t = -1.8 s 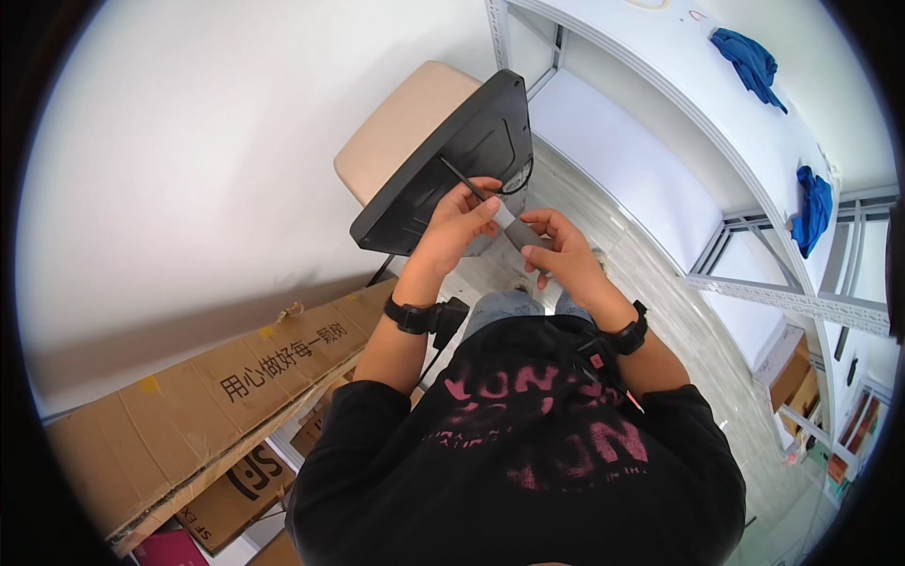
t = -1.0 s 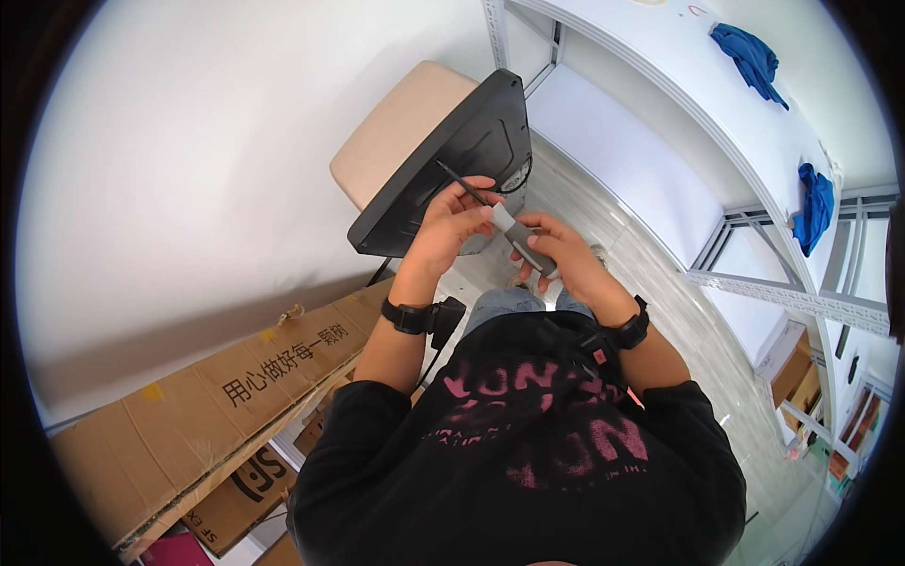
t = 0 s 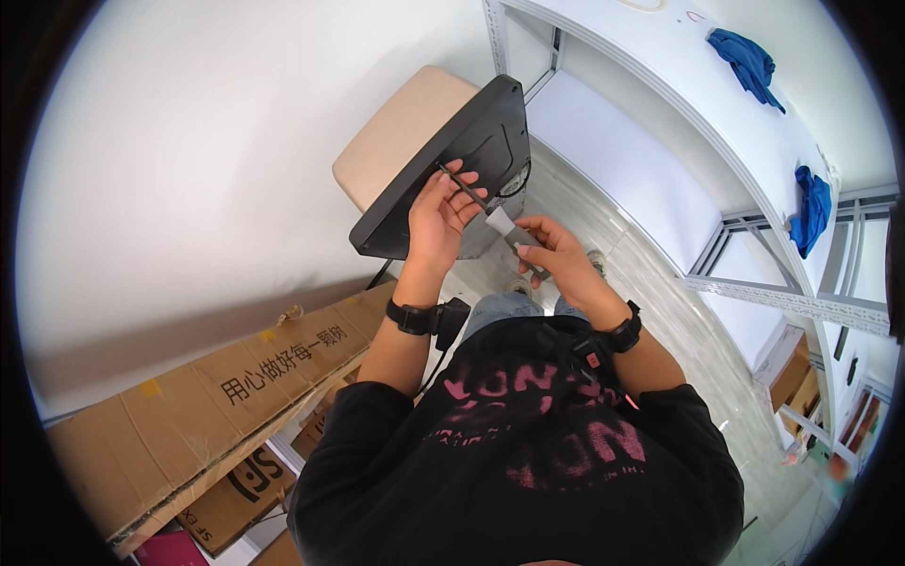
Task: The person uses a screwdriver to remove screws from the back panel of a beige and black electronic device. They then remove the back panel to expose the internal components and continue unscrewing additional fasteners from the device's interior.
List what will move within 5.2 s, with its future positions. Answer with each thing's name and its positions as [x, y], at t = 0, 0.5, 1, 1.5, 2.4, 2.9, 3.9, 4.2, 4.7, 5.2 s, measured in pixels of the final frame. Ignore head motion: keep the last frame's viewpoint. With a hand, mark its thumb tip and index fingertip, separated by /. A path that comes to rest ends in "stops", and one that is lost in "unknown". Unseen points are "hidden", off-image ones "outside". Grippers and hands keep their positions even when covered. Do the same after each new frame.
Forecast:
gray-handled screwdriver: [499, 221] [504, 222] [570, 219] [729, 182] [746, 163] [676, 128] [547, 131] [544, 127] stops
left hand: [441, 176]/[460, 164] [431, 174]/[458, 160] [496, 156]/[509, 151] [700, 85]/[703, 88] [711, 97]/[716, 94] [622, 80]/[627, 85] [500, 94]/[510, 88] [497, 94]/[508, 88] [499, 89]/[510, 89] [503, 89]/[510, 89]
right hand: [522, 251]/[515, 228] [524, 259]/[523, 226] [592, 255]/[587, 228] [739, 212]/[735, 197] [755, 187]/[749, 174] [701, 152]/[685, 138] [583, 142]/[564, 140] [575, 142]/[563, 134] [564, 150]/[562, 132] [571, 152]/[558, 134]

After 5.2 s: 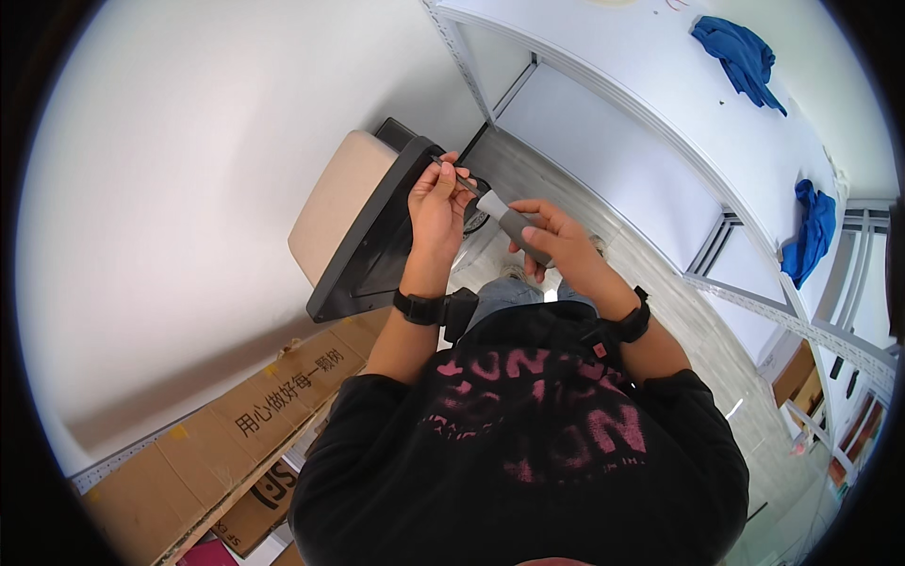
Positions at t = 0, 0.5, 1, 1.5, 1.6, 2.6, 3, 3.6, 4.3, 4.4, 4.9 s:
right hand: [526, 247]/[513, 215] [526, 239]/[515, 209] [520, 240]/[517, 209] [526, 234]/[518, 209] [526, 235]/[518, 210] [539, 225]/[516, 214] [521, 244]/[515, 208] [518, 241]/[517, 203] [519, 246]/[515, 206] stops

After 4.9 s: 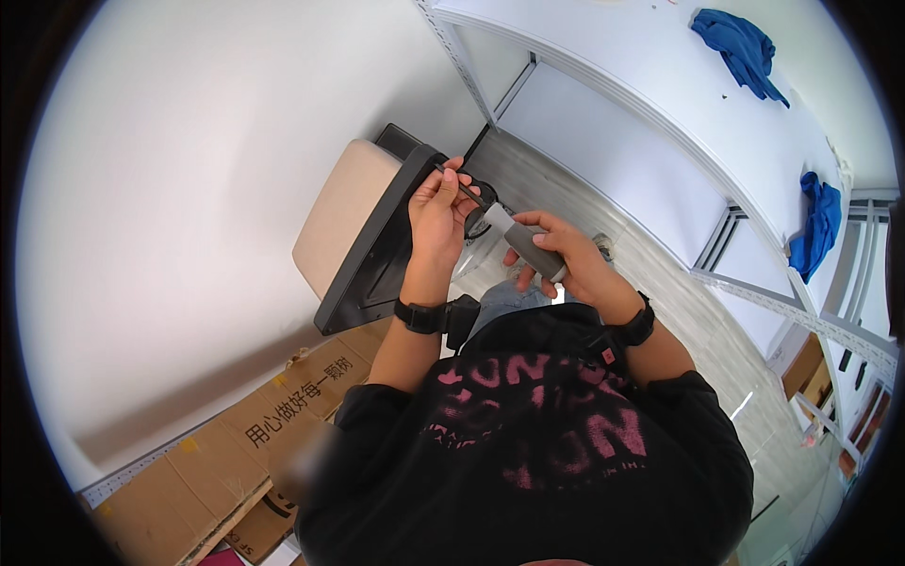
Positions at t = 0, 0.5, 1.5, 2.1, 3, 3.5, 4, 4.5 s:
gray-handled screwdriver: [498, 216] [504, 212] [504, 211] [513, 215] [541, 241] [529, 238] [517, 225] [519, 221]
left hand: [447, 169]/[459, 161] [465, 198]/[469, 198] [442, 185]/[408, 154] [449, 185]/[455, 180] [482, 191]/[499, 191] [475, 200]/[486, 192] [473, 190]/[481, 182] [474, 187]/[479, 181]
right hand: [533, 251]/[515, 223] [532, 250]/[525, 212] [519, 248]/[522, 209] [526, 253]/[528, 216] [555, 273]/[553, 244] [546, 256]/[544, 244] [537, 240]/[532, 236] [546, 228]/[536, 233]

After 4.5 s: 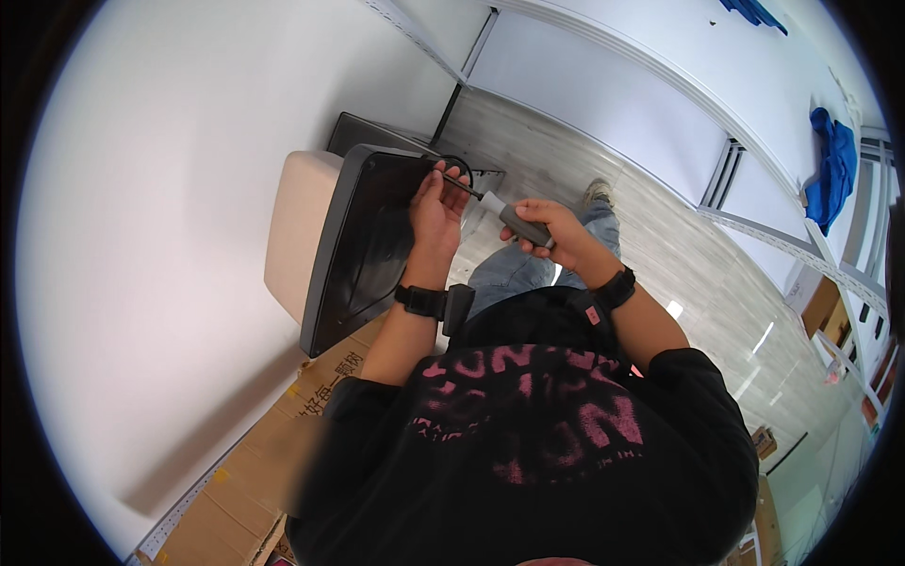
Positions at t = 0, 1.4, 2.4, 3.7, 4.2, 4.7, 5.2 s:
right hand: [521, 206]/[511, 213] [511, 229]/[513, 206] [518, 225]/[512, 206] [518, 235]/[516, 201] [520, 232]/[515, 202] [521, 230]/[515, 202] [523, 214]/[512, 202]

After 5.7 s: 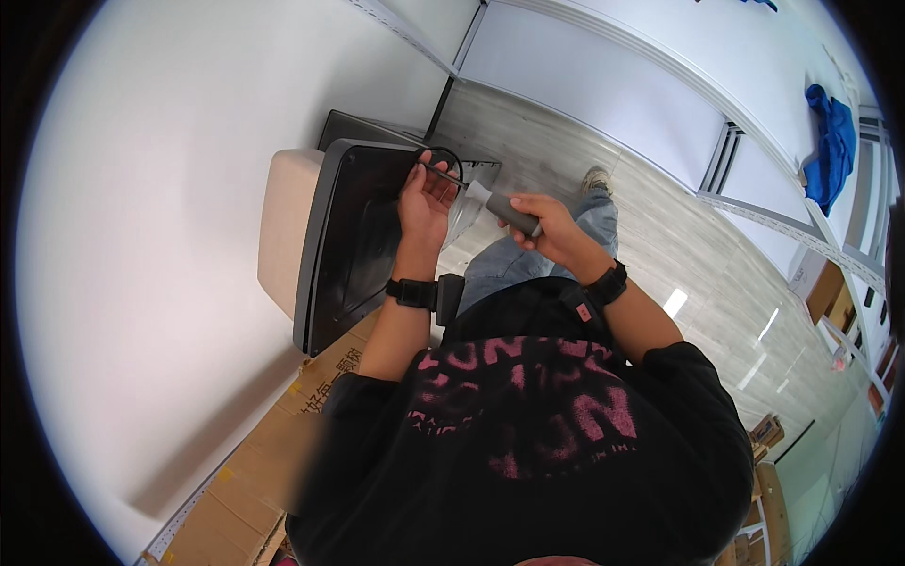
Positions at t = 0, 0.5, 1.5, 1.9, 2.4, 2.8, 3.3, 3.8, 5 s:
gray-handled screwdriver: [478, 192] [476, 189] [475, 194] [475, 195] [480, 192] [517, 192] [699, 160] [735, 115] [761, 143]
small dark screw: hidden hidden hidden hidden hidden hidden [647, 75] [682, 34] hidden
left hand: [417, 167]/[427, 154] [424, 163]/[428, 155] [426, 160]/[428, 152] [426, 159]/[429, 152] [425, 161]/[428, 151] [435, 152]/[453, 143] [635, 63]/[644, 71] [675, 23]/[679, 31] [716, 34]/[717, 32]
right hand: [515, 198]/[502, 206] [502, 214]/[501, 189] [503, 222]/[497, 197] [499, 221]/[494, 197] [504, 220]/[501, 195] [547, 217]/[539, 194] [720, 191]/[708, 173] [756, 149]/[746, 134] [775, 174]/[766, 160]

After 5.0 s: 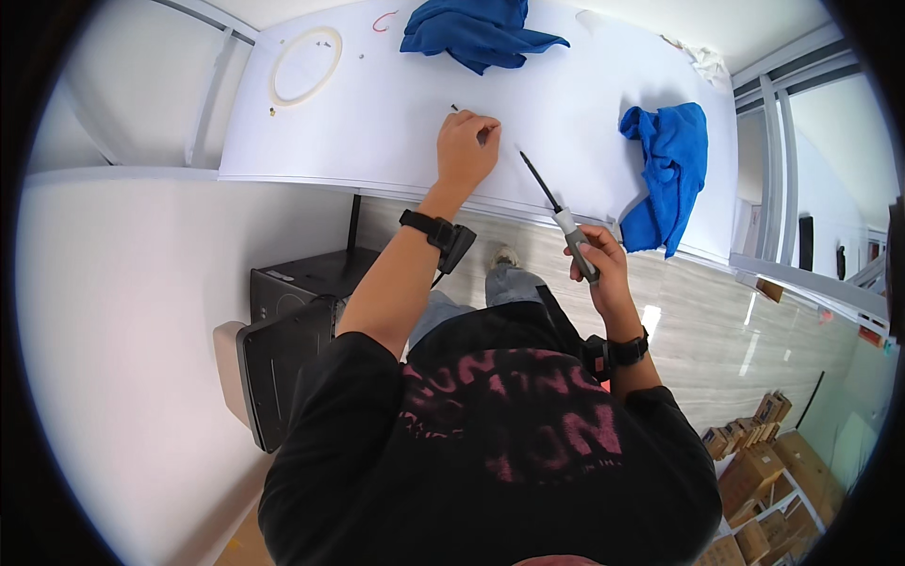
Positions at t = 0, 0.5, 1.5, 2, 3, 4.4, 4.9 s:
gray-handled screwdriver: [563, 219] [548, 215] [334, 415] [322, 441] [312, 449] stops
left hand: [496, 130]/[496, 127] [483, 144]/[485, 127] [299, 427]/[296, 419] [280, 426]/[284, 413] [276, 429]/[282, 421] stops
right hand: [583, 244]/[576, 232] [568, 239]/[561, 225] [352, 426]/[341, 406] [339, 453]/[330, 436] [328, 462]/[319, 447] [326, 461]/[311, 445] [327, 462]/[312, 444]

